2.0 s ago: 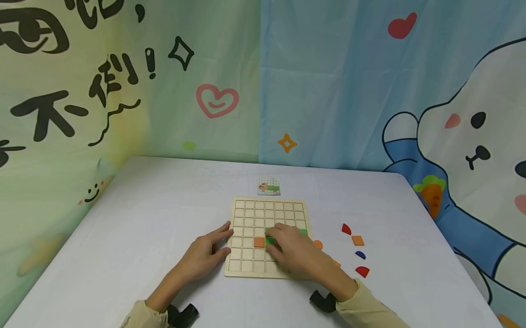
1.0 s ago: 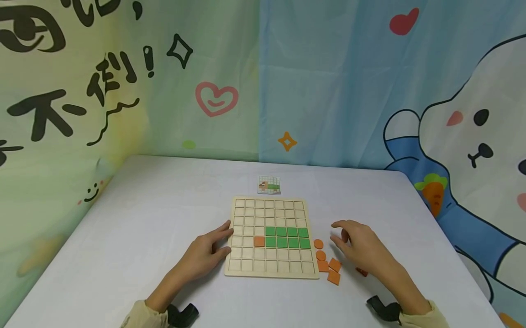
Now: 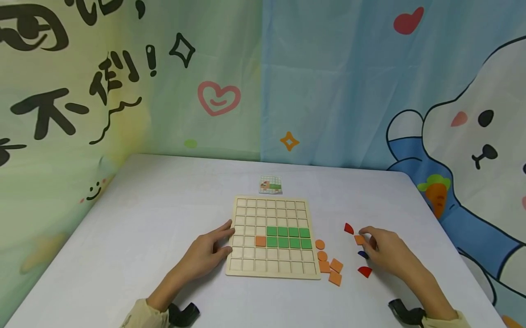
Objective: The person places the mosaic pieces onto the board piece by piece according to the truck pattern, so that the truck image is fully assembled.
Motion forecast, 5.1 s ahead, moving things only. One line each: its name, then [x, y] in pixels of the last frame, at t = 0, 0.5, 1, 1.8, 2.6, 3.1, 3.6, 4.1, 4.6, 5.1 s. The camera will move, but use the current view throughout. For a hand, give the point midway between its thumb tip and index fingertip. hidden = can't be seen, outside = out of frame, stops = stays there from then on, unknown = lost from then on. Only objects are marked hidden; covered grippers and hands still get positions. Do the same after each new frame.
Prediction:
orange square tile: [360, 240] [360, 240] [358, 235] [317, 235] [293, 235] [283, 234] [271, 233] [263, 232] stops
right hand: [363, 238] [363, 239] [362, 236] [324, 235] [300, 235] [290, 234] [278, 233] [270, 231] stops

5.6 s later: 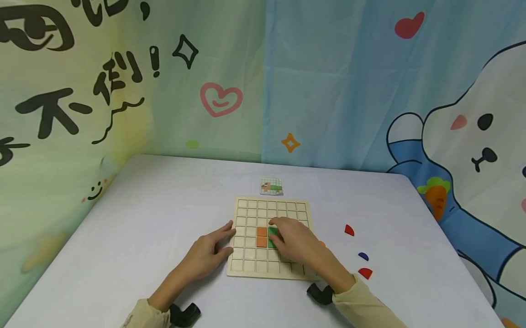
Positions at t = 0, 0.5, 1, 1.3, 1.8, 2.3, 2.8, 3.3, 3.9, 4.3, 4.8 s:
orange square tile: [338, 266] [338, 266] [338, 266] [338, 266] [338, 266] [337, 267] [339, 266] [340, 266] [336, 257] [326, 252] [305, 249]
right hand: [276, 229] [295, 233] [322, 242] [329, 250] [336, 260] [338, 265] [344, 267] [346, 268] [342, 258] [331, 252] [312, 249]

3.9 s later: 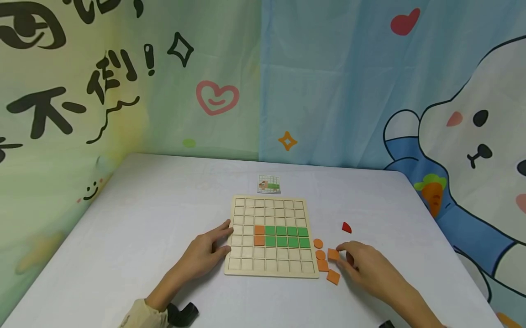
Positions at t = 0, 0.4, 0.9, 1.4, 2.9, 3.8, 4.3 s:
orange square tile: [333, 255] [323, 250] [302, 247] [289, 245] [254, 242] [249, 240] [247, 240]
right hand: [339, 256] [329, 250] [309, 247] [297, 246] [264, 241] [259, 238] [259, 237]

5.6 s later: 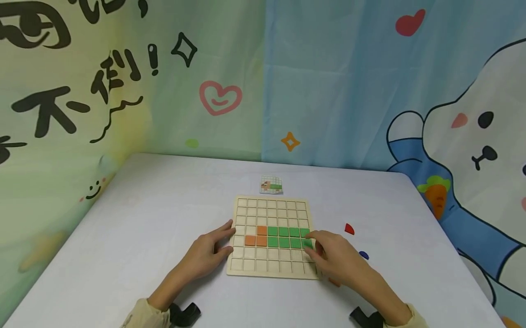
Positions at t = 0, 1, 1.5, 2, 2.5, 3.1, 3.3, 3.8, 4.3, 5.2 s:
orange square tile: [334, 282] [336, 278] [338, 277] [341, 273] [327, 264] [301, 254] [292, 251] [275, 246] [261, 244] [242, 240]
right hand: [310, 243] [340, 279] [342, 279] [346, 274] [333, 263] [307, 254] [300, 251] [282, 245] [269, 243] [251, 238]

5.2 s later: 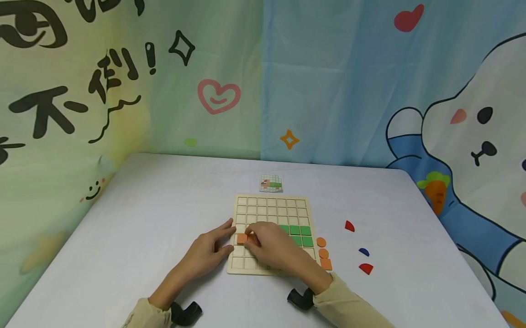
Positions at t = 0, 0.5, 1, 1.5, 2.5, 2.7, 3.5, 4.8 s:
right hand: [251, 237] [249, 237] [249, 236] [250, 235] [303, 248] [314, 250] [332, 264] [334, 266]

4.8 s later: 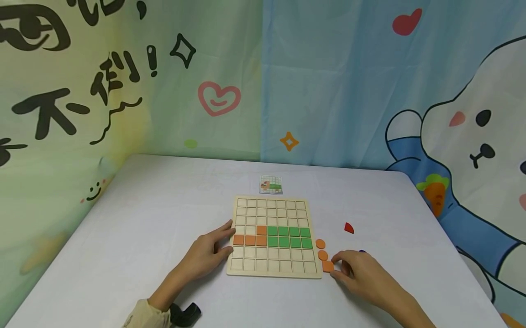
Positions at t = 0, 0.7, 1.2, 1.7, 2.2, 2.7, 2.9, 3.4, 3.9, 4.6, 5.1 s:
orange square tile: [328, 267] [308, 249] [291, 238] [279, 229] [270, 224] [266, 221] [264, 221] stops
right hand: [333, 267] [316, 249] [299, 238] [287, 229] [279, 224] [273, 220] [272, 220] [270, 220] [269, 220] [270, 220] [282, 220]

